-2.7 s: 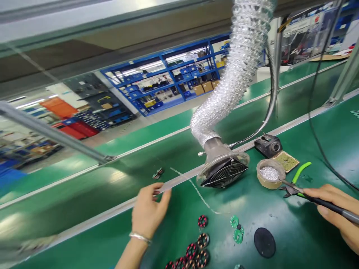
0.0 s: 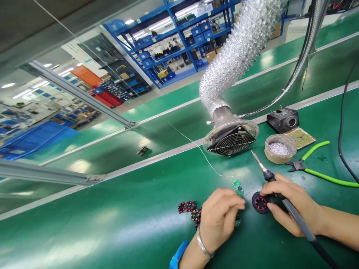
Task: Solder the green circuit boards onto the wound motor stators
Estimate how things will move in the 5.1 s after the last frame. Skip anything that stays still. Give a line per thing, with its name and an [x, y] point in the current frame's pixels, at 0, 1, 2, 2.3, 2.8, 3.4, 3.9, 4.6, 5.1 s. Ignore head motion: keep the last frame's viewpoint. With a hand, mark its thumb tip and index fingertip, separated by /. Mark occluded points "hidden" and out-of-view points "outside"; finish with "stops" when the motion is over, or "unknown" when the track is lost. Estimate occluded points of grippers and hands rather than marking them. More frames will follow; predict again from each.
soldering iron: [282, 197] [278, 208] [279, 199] [276, 201] [276, 203] [277, 201] [279, 206] [280, 209] [307, 201]
round green circuit board: [240, 193] [252, 202] [261, 203] [260, 204] [263, 205] [262, 204] stops
left hand: [239, 200]/[246, 205] [251, 199]/[240, 192] [251, 216]/[261, 224] [250, 215]/[254, 201] [257, 209]/[257, 208] [254, 211]/[261, 212] [258, 209]/[258, 214] [252, 208]/[257, 212] [254, 209]/[258, 211]
right hand: [273, 203]/[264, 198] [263, 208]/[256, 206] [266, 208]/[259, 196] [264, 209]/[256, 200] [267, 207]/[256, 205] [269, 205]/[256, 201] [267, 204]/[256, 206] [273, 210]/[259, 209] [293, 194]/[280, 187]

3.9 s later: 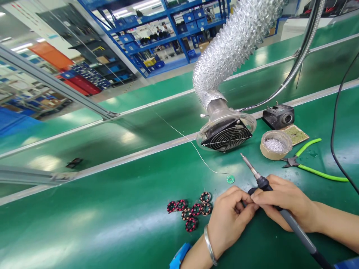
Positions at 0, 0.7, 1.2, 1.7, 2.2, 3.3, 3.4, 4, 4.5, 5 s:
soldering iron: [276, 203] [276, 205] [305, 197] [320, 162] [304, 206] [316, 177] [312, 184] [308, 230] [304, 227] [290, 213]
green-handled cutters: [301, 161] [301, 161] [301, 161] [303, 163] [285, 202] [294, 164] stops
right hand: [264, 200]/[253, 204] [270, 206]/[256, 206] [291, 190]/[279, 184] [306, 172]/[303, 154] [288, 205]/[284, 195] [296, 174]/[295, 165] [297, 181]/[287, 174] [304, 229]/[287, 222] [300, 223]/[285, 224] unknown

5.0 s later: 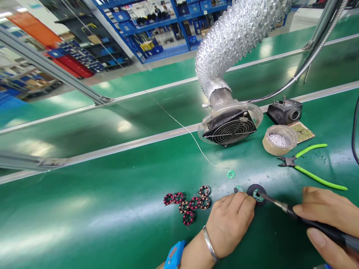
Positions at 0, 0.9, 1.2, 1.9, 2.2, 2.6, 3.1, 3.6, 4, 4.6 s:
soldering iron: [296, 214] [277, 195] [276, 195] [278, 210] [300, 208] [309, 215] [306, 216] [313, 213] [314, 212] [283, 196]
left hand: [252, 204]/[255, 204] [252, 203]/[256, 207] [255, 198]/[251, 202] [254, 201]/[251, 207] [252, 203]/[251, 211] [252, 202]/[252, 210] [251, 203]/[252, 210] [252, 203]/[252, 210] [254, 208]/[251, 206] [255, 209]/[258, 193]

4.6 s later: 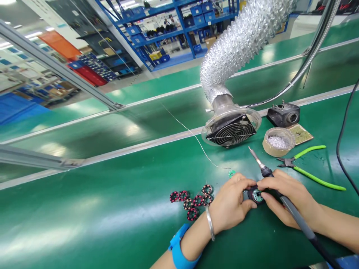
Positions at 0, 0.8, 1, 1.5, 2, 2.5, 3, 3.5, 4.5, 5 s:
soldering iron: [279, 193] [275, 204] [286, 198] [300, 216] [298, 215] [301, 208] [274, 198] [279, 193] [277, 189] [275, 192]
red wound motor stator: [257, 196] [255, 194] [257, 195] [257, 195] [257, 195] [257, 195] [258, 197] [260, 198] [267, 229] [264, 223]
round green circuit board: [257, 196] [255, 193] [258, 195] [258, 195] [258, 195] [258, 195] [258, 197] [261, 197] [268, 227] [264, 222]
left hand: [255, 207]/[257, 191] [251, 201]/[251, 208] [251, 202]/[250, 210] [249, 203]/[251, 210] [249, 204]/[251, 210] [249, 204]/[250, 211] [251, 203]/[252, 207] [252, 200]/[254, 199] [272, 236]/[267, 236] [211, 195]/[209, 179]
right hand: [267, 192]/[258, 188] [268, 201]/[254, 200] [277, 201]/[260, 191] [292, 217]/[278, 213] [291, 219]/[278, 213] [293, 211]/[278, 199] [266, 199]/[255, 196] [266, 199]/[258, 191] [268, 192]/[257, 188] [268, 194]/[256, 190]

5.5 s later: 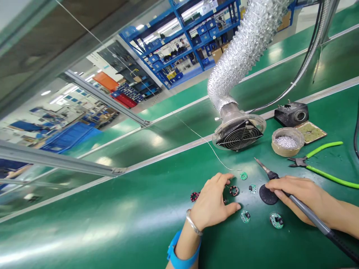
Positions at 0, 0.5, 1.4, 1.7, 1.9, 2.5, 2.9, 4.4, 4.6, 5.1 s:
soldering iron: [287, 193] [290, 191] [295, 192] [295, 183] [294, 185] [291, 200] [299, 190] [286, 197] [286, 198] [298, 200]
copper wound motor stator: [234, 191] [265, 194] stops
round green circuit board: [245, 217] hidden hidden hidden [246, 216] [263, 196] [271, 188] hidden hidden [268, 193]
left hand: [237, 204]/[235, 178] [267, 202]/[264, 192] [257, 192]/[263, 198] [263, 197]/[268, 199] [252, 203]/[253, 210] [257, 207]/[257, 201] [265, 204]/[261, 184] [262, 196]/[266, 199] [259, 197]/[264, 199] [259, 198]/[263, 201]
right hand: [279, 192]/[266, 189] [280, 188]/[267, 184] [277, 196]/[275, 196] [276, 186]/[275, 181] [277, 188]/[273, 183] [276, 203]/[266, 199] [280, 192]/[270, 186] [278, 195]/[265, 195] [277, 195]/[264, 196] [296, 205]/[276, 187]

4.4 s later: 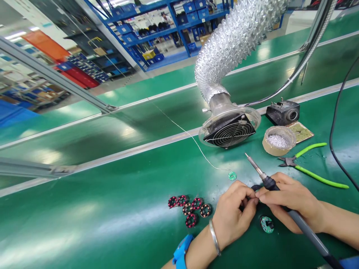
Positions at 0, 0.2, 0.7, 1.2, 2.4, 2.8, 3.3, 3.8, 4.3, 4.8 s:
soldering iron: [282, 203] [282, 203] [298, 208] [304, 220] [276, 198] [276, 204] [293, 208] [304, 215] [303, 215] [308, 210]
left hand: [254, 200]/[257, 202] [250, 200]/[255, 203] [249, 201]/[254, 205] [250, 201]/[254, 205] [255, 205]/[259, 207] [251, 202]/[253, 208] stops
right hand: [271, 199]/[260, 201] [270, 200]/[259, 203] [293, 212]/[275, 194] [298, 216]/[287, 219] [266, 194]/[253, 192] [271, 200]/[254, 200] [284, 207]/[266, 194] [296, 215]/[281, 211] [295, 215]/[282, 212] [303, 207]/[290, 202]

